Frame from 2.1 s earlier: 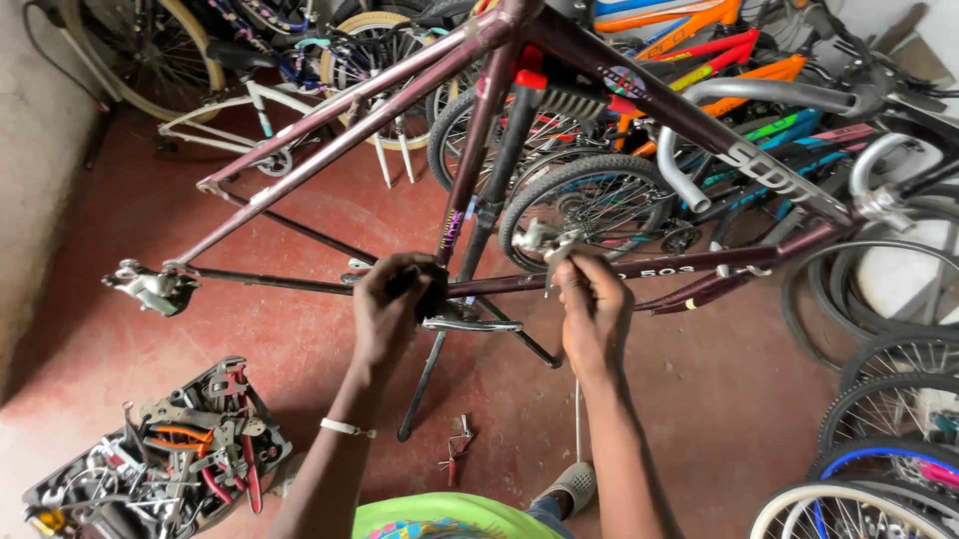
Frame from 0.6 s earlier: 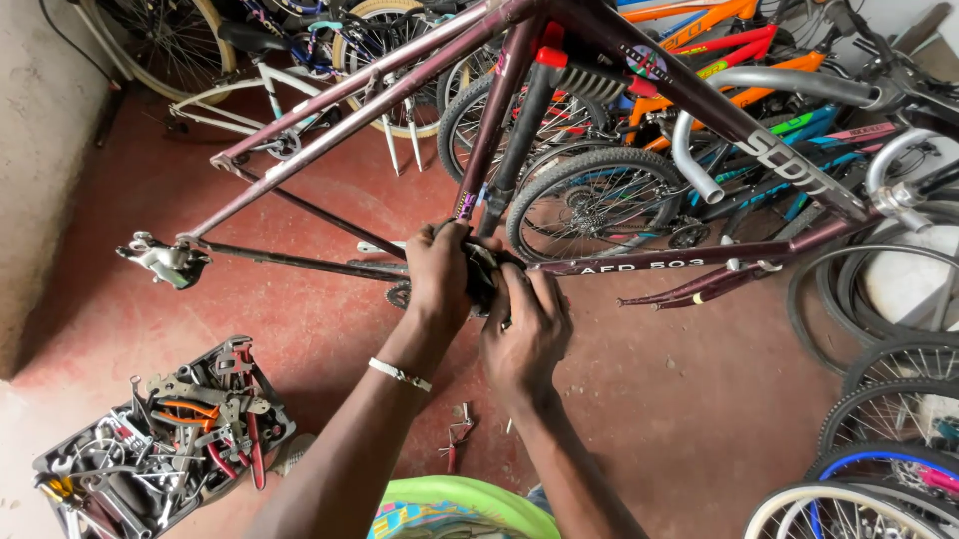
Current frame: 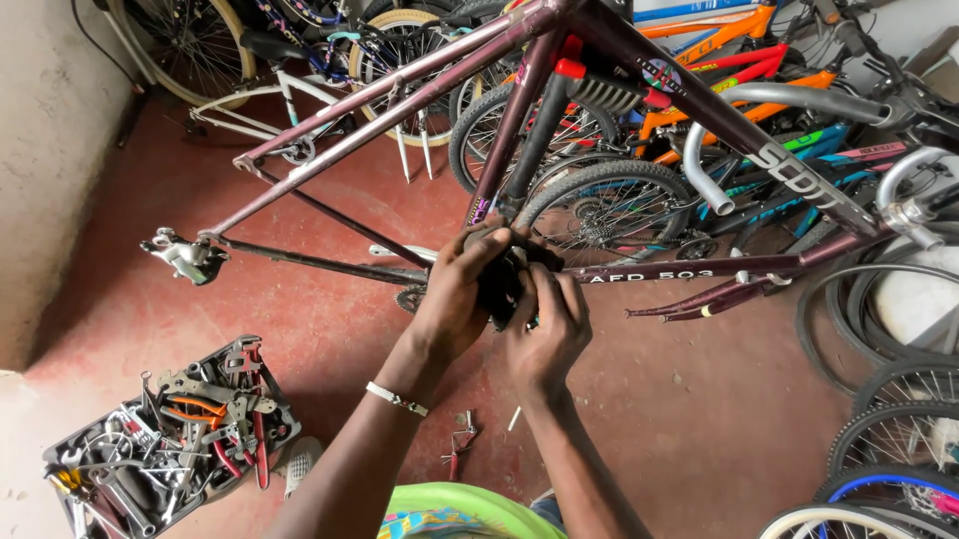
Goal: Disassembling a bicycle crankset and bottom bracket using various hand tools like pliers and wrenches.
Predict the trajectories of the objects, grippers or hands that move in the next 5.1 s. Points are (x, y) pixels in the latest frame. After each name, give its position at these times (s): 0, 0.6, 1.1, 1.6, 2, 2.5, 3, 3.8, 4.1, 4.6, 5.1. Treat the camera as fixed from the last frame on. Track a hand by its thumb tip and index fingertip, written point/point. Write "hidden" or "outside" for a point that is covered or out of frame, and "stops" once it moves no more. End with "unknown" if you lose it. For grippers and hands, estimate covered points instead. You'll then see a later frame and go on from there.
silver front derailleur: (517, 260) (496, 255) (509, 250) (506, 243) (500, 257) (510, 262) (519, 265) (519, 258) stops
black rag: (499, 292) (497, 298) (481, 284) (490, 307) (485, 307) (490, 311) (491, 310) (486, 307) stops
teal T-handle hex wrench: (517, 413) (496, 422) (503, 409) (520, 407) (549, 372) (570, 362) (570, 369) (566, 376) (571, 380) (574, 384) (568, 376)
left hand: (506, 232)/(509, 216) (486, 217)/(479, 249) (465, 222)/(485, 223) (510, 257)/(510, 230) (492, 252)/(495, 252) (500, 263)/(499, 261) (510, 268)/(510, 262) (514, 274)/(513, 265) (520, 273)/(516, 263) stops
right hand: (530, 268)/(522, 268) (498, 268)/(486, 273) (520, 264)/(519, 264) (510, 271)/(506, 269) (568, 258)/(554, 237) (594, 254)/(575, 250) (550, 259)/(545, 244) (544, 252)/(543, 240) (544, 252)/(540, 245) (543, 242)/(541, 245) (541, 254)/(535, 240)

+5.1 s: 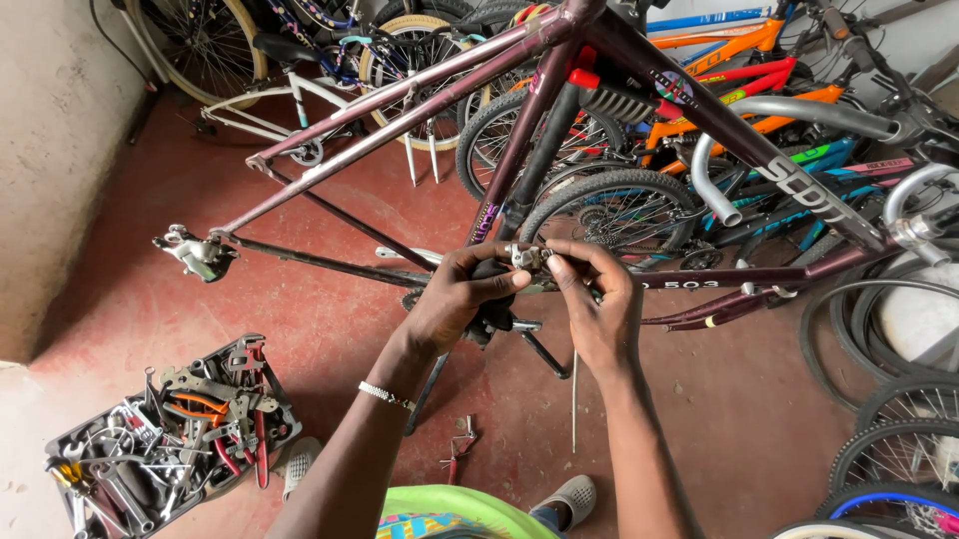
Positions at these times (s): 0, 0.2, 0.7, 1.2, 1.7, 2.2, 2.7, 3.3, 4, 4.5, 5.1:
left hand: (525, 278)/(527, 263) (525, 276)/(526, 262) (528, 280)/(526, 267) (527, 272)/(526, 265) (523, 273)/(518, 266) (525, 296)/(529, 267) (529, 300)/(530, 265) (521, 298)/(522, 261) stops
right hand: (551, 260)/(545, 246) (549, 261)/(548, 249) (552, 248)/(551, 264) (547, 232)/(548, 262) (550, 231)/(547, 275) (566, 230)/(556, 277) (558, 239)/(564, 262) (548, 249)/(542, 250) (556, 248)/(549, 242) (553, 241)/(552, 256) (570, 233)/(555, 260)

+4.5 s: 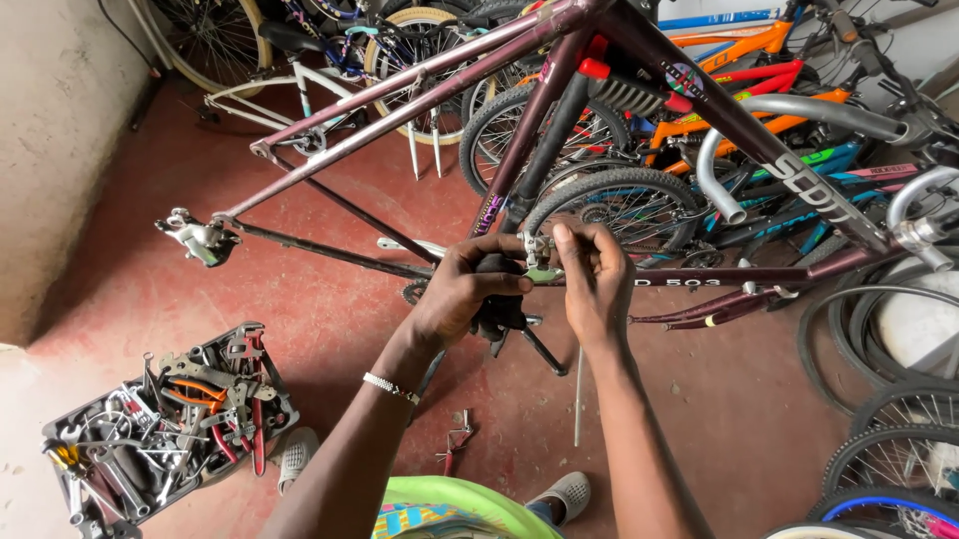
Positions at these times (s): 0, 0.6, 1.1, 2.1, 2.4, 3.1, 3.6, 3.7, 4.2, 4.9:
silver front derailleur: (538, 256) (536, 253) (529, 256) (523, 250) (518, 248) (521, 253) (519, 254) (521, 252) (519, 253) (530, 280)
black rag: (499, 310) (495, 307) (492, 311) (491, 310) (489, 307) (489, 307) (489, 309) (488, 309) (486, 311) (497, 329)
left hand: (532, 286)/(535, 249) (525, 284)/(528, 250) (524, 292)/(529, 241) (524, 283)/(520, 245) (526, 269)/(519, 251) (525, 273)/(521, 248) (521, 270)/(521, 248) (521, 269)/(519, 248) (515, 267)/(515, 250) (526, 259)/(528, 253)
right hand: (558, 231)/(557, 246) (576, 222)/(560, 250) (560, 224)/(546, 242) (538, 245)/(537, 234) (535, 243)/(532, 237) (545, 235)/(536, 244) (542, 240)/(537, 248) (545, 239)/(537, 253) (546, 238)/(541, 247) (544, 242)/(545, 254)

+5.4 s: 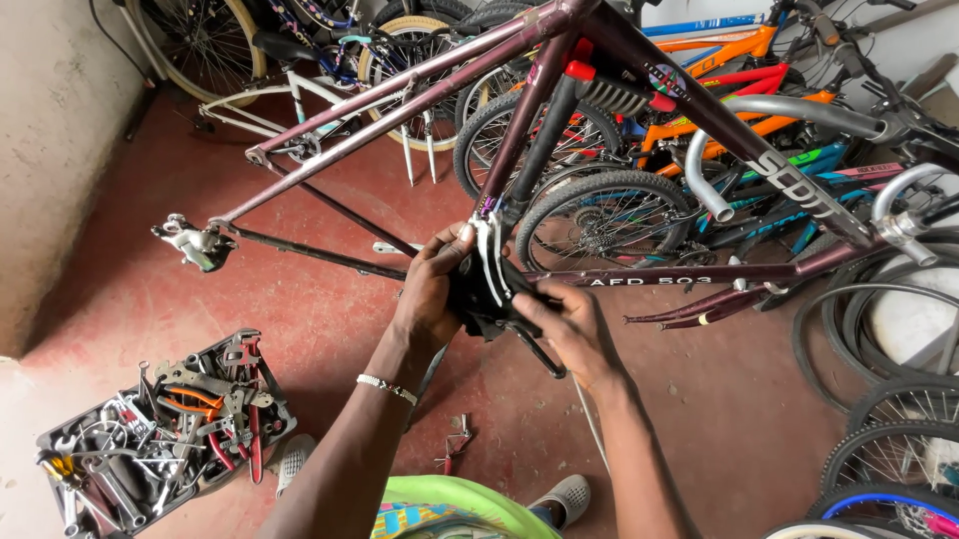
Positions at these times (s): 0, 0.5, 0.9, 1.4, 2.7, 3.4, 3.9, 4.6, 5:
silver front derailleur: (490, 252) (467, 244) (490, 231) (482, 236) (485, 236) (488, 248) (510, 254) (513, 250) (520, 254)
black rag: (485, 296) (503, 298) (482, 328) (478, 317) (482, 315) (484, 315) (487, 348) (506, 299) (507, 302)
teal T-handle hex wrench: (589, 416) (557, 424) (533, 430) (506, 422) (506, 423) (493, 421) (485, 433) (504, 446) (499, 431)
left hand: (473, 226)/(474, 229) (445, 229)/(446, 227) (467, 221)/(475, 216) (467, 210)/(477, 216) (472, 207)/(483, 215) (481, 214)/(487, 223) (494, 220)/(502, 226) (504, 218)/(512, 222) (515, 223)/(519, 227)
right hand: (511, 297)/(515, 300) (553, 287)/(536, 275) (498, 276)/(498, 275) (492, 270)/(496, 273) (495, 273)/(502, 281) (496, 283)/(495, 281) (504, 277)/(499, 296) (522, 279)/(507, 300) (522, 288)/(508, 308)

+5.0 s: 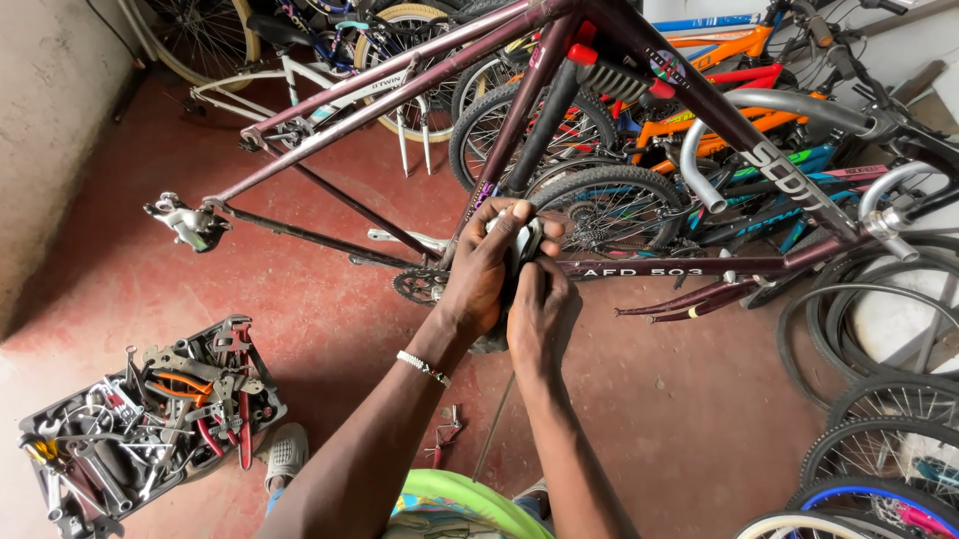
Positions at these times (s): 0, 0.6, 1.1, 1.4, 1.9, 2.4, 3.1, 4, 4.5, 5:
silver front derailleur: (524, 237) (501, 249) (490, 289) (517, 309) (491, 272) (506, 263) (507, 263) (519, 267) stops
black rag: (509, 284) (496, 325) (572, 274) (563, 252) (549, 257) (520, 327) (493, 335) (515, 312) (509, 324) (529, 291)
teal T-handle hex wrench: (499, 412) (517, 428) (527, 360) (516, 302) (497, 298) (510, 311) (512, 312) (429, 310) stops
left hand: (521, 205)/(523, 210) (490, 206)/(500, 213) (498, 234)/(508, 245) (530, 259)/(536, 271) (496, 211)/(509, 242) (513, 230)/(513, 263) (507, 222)/(518, 254) (518, 223)/(510, 253) stops
right hand: (525, 272)/(510, 291) (529, 297)/(503, 293) (593, 244)/(580, 236) (581, 236)/(572, 229) (557, 230)/(552, 235) (526, 250)/(515, 241) (546, 239)/(525, 252) (536, 257)/(533, 255) (534, 250)/(533, 262) (539, 248)/(542, 256)

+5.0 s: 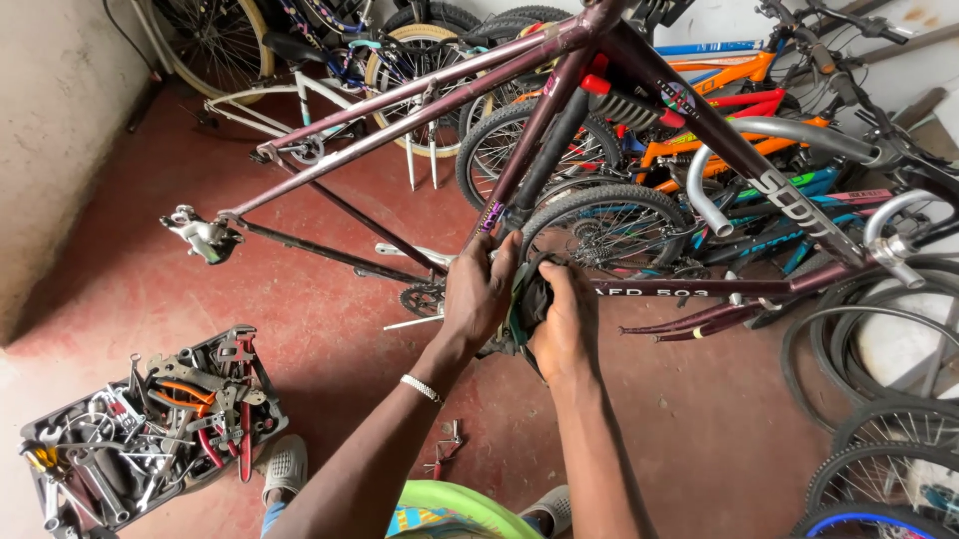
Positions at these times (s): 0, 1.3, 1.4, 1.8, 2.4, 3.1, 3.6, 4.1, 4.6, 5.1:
silver front derailleur: (523, 281) (510, 282) (512, 282) (512, 276) (512, 276) (506, 293) (503, 292) (500, 281) (487, 265) (485, 255)
black rag: (532, 304) (510, 321) (504, 331) (494, 347) (507, 313) (517, 324) (514, 335) (521, 308) (487, 344) (477, 364)
teal T-handle hex wrench: (429, 320) (424, 331) (426, 331) (516, 327) (512, 337) (493, 346) (483, 352) (490, 339) (485, 326) (474, 318)
left hand: (518, 234)/(507, 264) (510, 240)/(504, 271) (509, 239)/(505, 272) (503, 234)/(511, 269) (514, 248)/(514, 273) (514, 251)/(516, 279) (521, 252)/(519, 284) (499, 233)/(513, 257) (482, 217)/(494, 256) (486, 213)/(487, 259)
right hand: (542, 261)/(544, 270) (538, 264)/(530, 267) (539, 266)/(528, 271) (553, 271)/(556, 264) (524, 268)/(520, 255) (537, 249)/(521, 260) (541, 249)/(524, 267) (532, 252)/(543, 254) (496, 295)/(485, 283) (489, 269)/(501, 267)

